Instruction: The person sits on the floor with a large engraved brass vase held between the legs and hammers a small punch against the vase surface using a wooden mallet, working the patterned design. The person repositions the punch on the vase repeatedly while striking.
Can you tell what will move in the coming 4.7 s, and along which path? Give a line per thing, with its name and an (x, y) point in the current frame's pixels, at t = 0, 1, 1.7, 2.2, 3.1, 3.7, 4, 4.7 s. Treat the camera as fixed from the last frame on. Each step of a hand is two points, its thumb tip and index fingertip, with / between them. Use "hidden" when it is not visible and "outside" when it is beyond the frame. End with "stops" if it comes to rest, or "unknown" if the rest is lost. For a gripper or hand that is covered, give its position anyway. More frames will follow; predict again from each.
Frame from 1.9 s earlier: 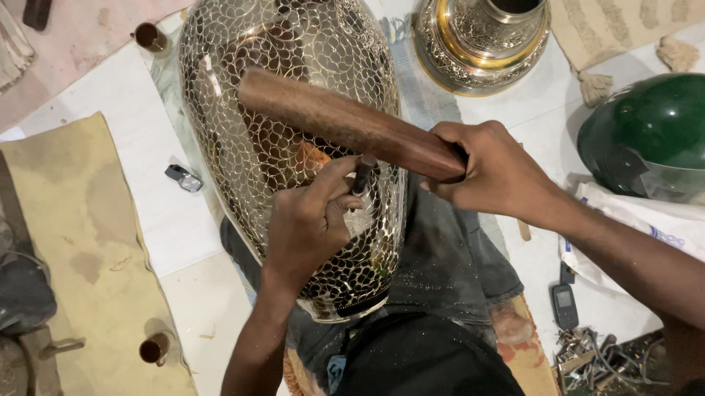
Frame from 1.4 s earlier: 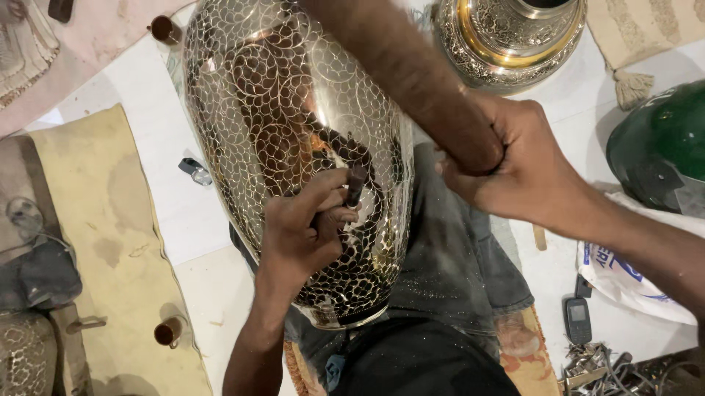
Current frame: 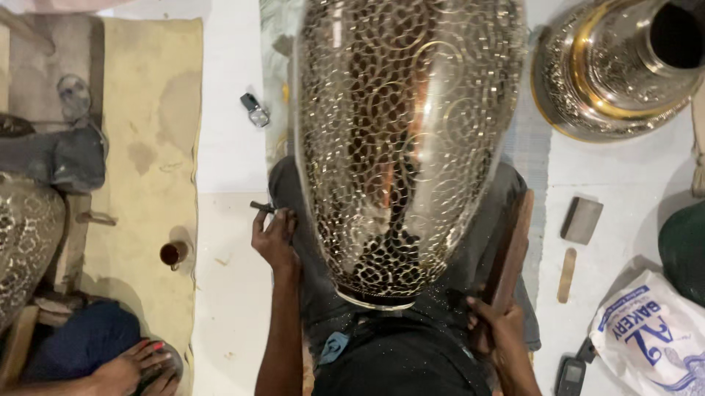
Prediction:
long wooden mallet: (507, 270) (493, 206) (357, 268) (326, 274) (367, 280) (333, 210) (360, 279) (365, 274)
small metal punch: (266, 208) (344, 256) hidden hidden hidden (361, 283) hidden hidden
left hand: (277, 209)/(262, 203) (346, 258)/(342, 241) (365, 292)/(367, 288) (354, 287)/(361, 294) (359, 289)/(363, 295) (353, 280)/(358, 274) (358, 280)/(368, 280) (357, 288)/(366, 287)
right hand: (471, 301)/(480, 288) (452, 295)/(467, 283) (465, 341)/(457, 297) (474, 349)/(449, 297) (488, 347)/(476, 314) (449, 346)/(454, 325) (477, 321)/(472, 303) (486, 335)/(475, 292)

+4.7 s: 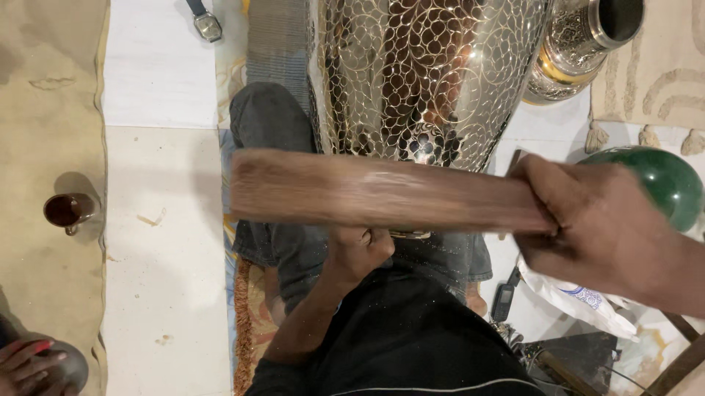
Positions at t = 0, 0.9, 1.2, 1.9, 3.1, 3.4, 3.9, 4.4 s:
long wooden mallet: (391, 195) (388, 92) (333, 158) (353, 176) (380, 185) (406, 179) stops
left hand: (375, 214)/(389, 210) (375, 198)/(385, 190) (372, 200)/(379, 197) (376, 203)/(379, 200) (359, 202)/(372, 201) (364, 202)/(381, 197) (360, 199)/(390, 190) (359, 199)/(389, 188)
right hand: (530, 231)/(523, 193) (505, 219)/(508, 196) (527, 218)/(515, 196) (526, 215)/(510, 196) (519, 213)/(511, 199) (523, 225)/(520, 191) stops

